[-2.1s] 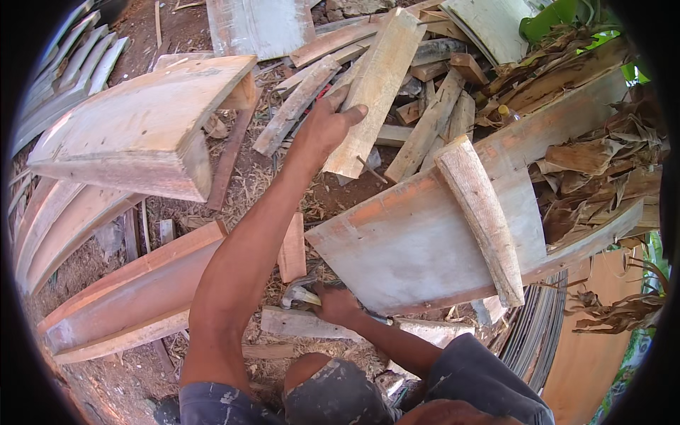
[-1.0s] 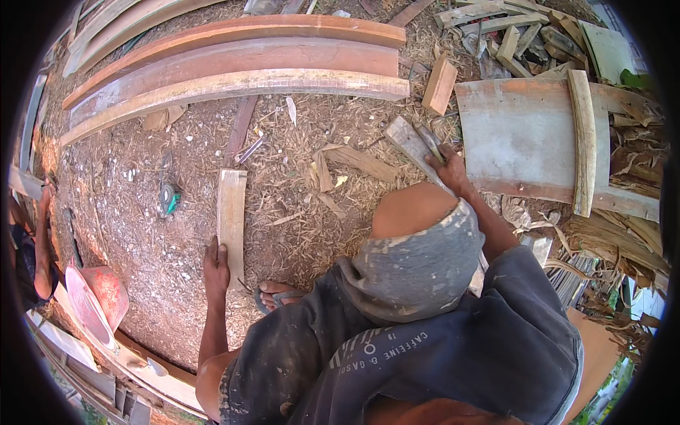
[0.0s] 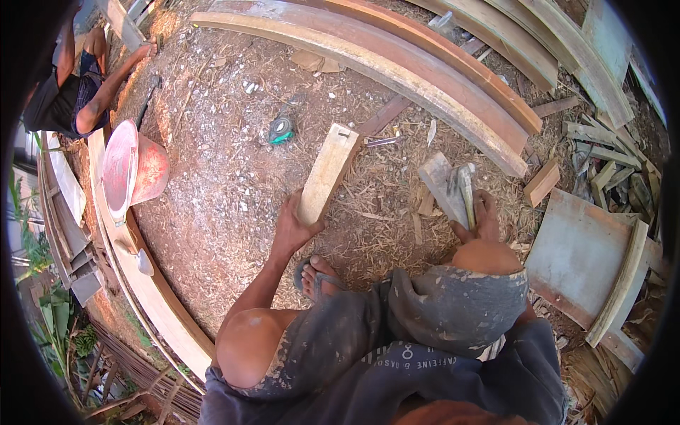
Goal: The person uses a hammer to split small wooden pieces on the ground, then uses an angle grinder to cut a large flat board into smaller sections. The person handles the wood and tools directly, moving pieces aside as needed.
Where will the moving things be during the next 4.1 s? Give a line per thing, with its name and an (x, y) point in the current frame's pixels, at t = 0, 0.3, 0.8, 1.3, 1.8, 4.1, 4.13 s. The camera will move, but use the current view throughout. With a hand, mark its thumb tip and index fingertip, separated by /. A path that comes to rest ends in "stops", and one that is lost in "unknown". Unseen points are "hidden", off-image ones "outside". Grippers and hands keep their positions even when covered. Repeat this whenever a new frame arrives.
claw hammer with yellow-green handle: (469, 202) (393, 163) (451, 165) (467, 180) (562, 201) (462, 181) (460, 184)
pale wooden plank with nails: (326, 175) (325, 163) (363, 163) (365, 156) (362, 156) (318, 146) (314, 143)
weathered grey plank: (446, 189) (373, 157) (392, 163) stops
left hand: (321, 223)/(303, 189) (326, 212)/(303, 182) (351, 207)/(333, 177) (359, 192)/(338, 168) (357, 193)/(336, 170) (344, 153)/(310, 143) (340, 147)/(306, 140)
right hand: (454, 226)/(469, 196) (393, 183)/(401, 152) (454, 188)/(453, 183) (454, 191)/(455, 179) (494, 185)/(485, 172) (458, 199)/(453, 208) (455, 201)/(450, 206)

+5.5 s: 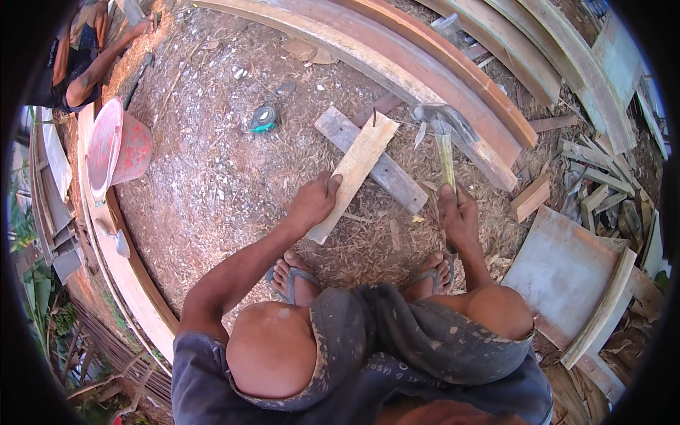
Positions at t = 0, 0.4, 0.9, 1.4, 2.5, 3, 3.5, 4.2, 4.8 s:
claw hammer with yellow-green handle: (446, 165) (427, 141) (430, 124) (414, 105) (413, 149) (539, 159) (617, 178) (474, 231) (450, 229)
pale wooden plank with nails: (353, 176) (359, 172) (368, 171) (365, 172) (364, 173) (360, 175) (352, 175) (326, 159) (319, 175)
left hand: (337, 176)/(327, 175) (344, 175)/(335, 174) (351, 172)/(341, 174) (350, 176)/(341, 178) (348, 169)/(339, 172) (340, 177)/(333, 178) (335, 176)/(328, 179) (307, 186)/(293, 172) (308, 192)/(310, 163)
right hand: (442, 187)/(436, 193) (439, 149)/(446, 167) (452, 106)/(463, 110) (455, 110)/(464, 122) (439, 147)/(449, 155) (498, 165)/(484, 167) (555, 151)/(503, 152) (464, 238)/(466, 251) (527, 194)/(539, 196)

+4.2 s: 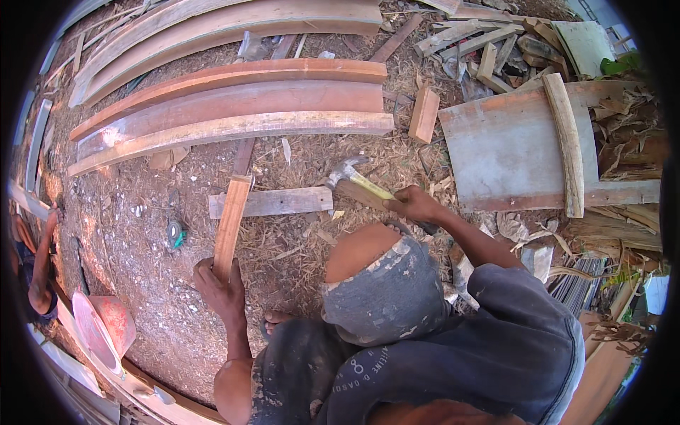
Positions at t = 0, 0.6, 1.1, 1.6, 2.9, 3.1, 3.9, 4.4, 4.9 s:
claw hammer with yellow-green handle: (377, 191) (354, 207) (354, 207) (354, 207) (134, 284) (126, 321) (143, 284) (150, 274) (134, 288)
pale wooden plank with nails: (228, 232) (238, 243) (239, 275) stops
short reddish wooden block: (424, 114) (427, 105) (261, 217) (191, 292) (192, 275) (194, 275) (194, 279) stops
left hand: (232, 261)/(214, 259) (242, 262)/(225, 241) (241, 287)/(228, 263) (222, 284)/(200, 276) (221, 265)/(201, 255) (221, 261)/(202, 251) (225, 267)/(204, 254) (227, 271)/(208, 260) (228, 274)/(207, 266)
right hand: (387, 197)/(400, 205) (420, 113)/(434, 105) (308, 210)/(291, 184) (319, 171)/(319, 157) (105, 166)/(114, 145) (89, 216)/(98, 193) (108, 237)/(121, 234) (108, 254)/(120, 241) (103, 278)/(103, 249)

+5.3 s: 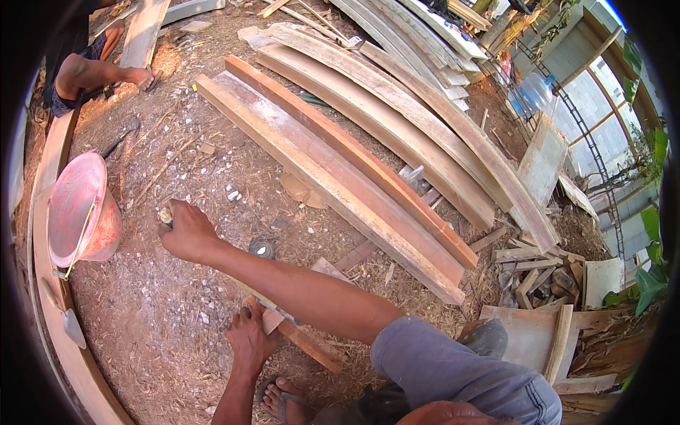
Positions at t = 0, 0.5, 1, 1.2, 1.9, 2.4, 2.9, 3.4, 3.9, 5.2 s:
claw hammer with yellow-green handle: (250, 292) (227, 306) (226, 297) (229, 304) (225, 327) (242, 352) (288, 355) (368, 298) (383, 313) (367, 321)
short reddish wooden block: (272, 319) (268, 325) (268, 321) (270, 326) (271, 318) (271, 318) (271, 318) (286, 323) (285, 319) (262, 381)
left hand: (274, 328)/(257, 313) (272, 341)/(251, 324) (266, 335)/(245, 319) (265, 337)/(244, 322) (239, 284)/(230, 280) (232, 285)/(224, 283) (235, 283)/(225, 278) (280, 332)/(266, 308) (297, 337)/(286, 303) (244, 357)/(222, 346)
right hand: (155, 227)/(169, 218) (114, 262)/(128, 256) (119, 251)/(129, 238) (118, 258)/(131, 242) (116, 296)/(132, 299) (142, 377)/(161, 371) outside/(276, 416) (395, 281)/(399, 293) (353, 273)/(356, 290) (362, 328)/(354, 311)

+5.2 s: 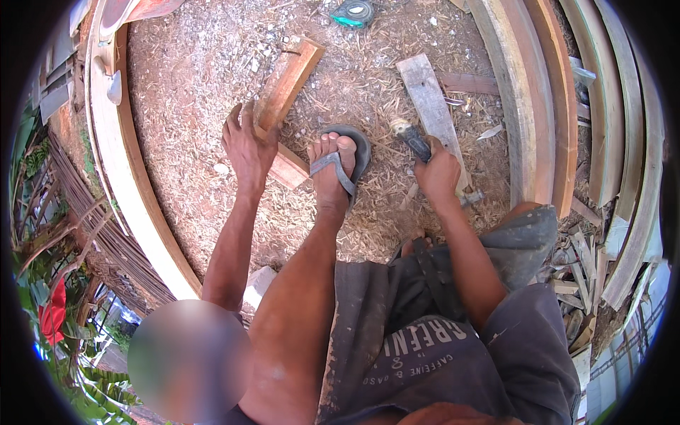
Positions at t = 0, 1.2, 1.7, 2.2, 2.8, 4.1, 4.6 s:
claw hammer with yellow-green handle: (430, 159) (430, 159) (438, 157) (446, 157) (445, 164) (446, 147) (445, 146)
short reddish wooden block: (282, 165) (282, 165) (282, 165) (282, 165) (282, 165) (280, 116) (280, 106)
small rusty nail: hidden hidden hidden (407, 143) outside hidden hidden
left hand: (274, 121)/(255, 103) (389, 129)/(400, 123) (390, 130)/(391, 125) (418, 145)/(417, 148) (187, 3)/(189, 7) (301, 136)/(275, 114) (284, 125)/(275, 87)
right hand: (420, 161)/(426, 138) (418, 160)/(427, 149) (423, 159)/(430, 152) (426, 137)/(427, 134) (438, 133)/(435, 138) (433, 133)/(435, 135) (433, 130)/(435, 133)

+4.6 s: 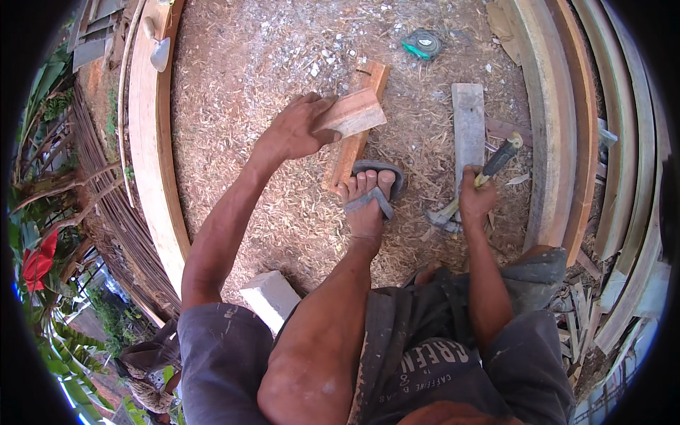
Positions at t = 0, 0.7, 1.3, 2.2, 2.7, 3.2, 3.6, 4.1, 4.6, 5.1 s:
claw hammer with yellow-green handle: (475, 186) (471, 188) (394, 66) (361, 51) (365, 42) (372, 39) (386, 36) (372, 33) (357, 41) (354, 46)
short reddish wooden block: (346, 116) (342, 100) (336, 94) (338, 98) (339, 93) (341, 95) (340, 102) stops
left hand: (335, 135)/(332, 96) (342, 113)/(344, 81) (346, 102)/(355, 75) (342, 106)/(345, 81) (337, 107)/(343, 83) (342, 108)/(351, 81) (341, 97)/(357, 81) (344, 104)/(354, 84) (339, 104)/(352, 90) (332, 102)/(343, 83)
right hand: (467, 169)/(468, 171) (480, 159)/(466, 169) outside (326, 3)/(330, 8) outside outside outside outside outside outside

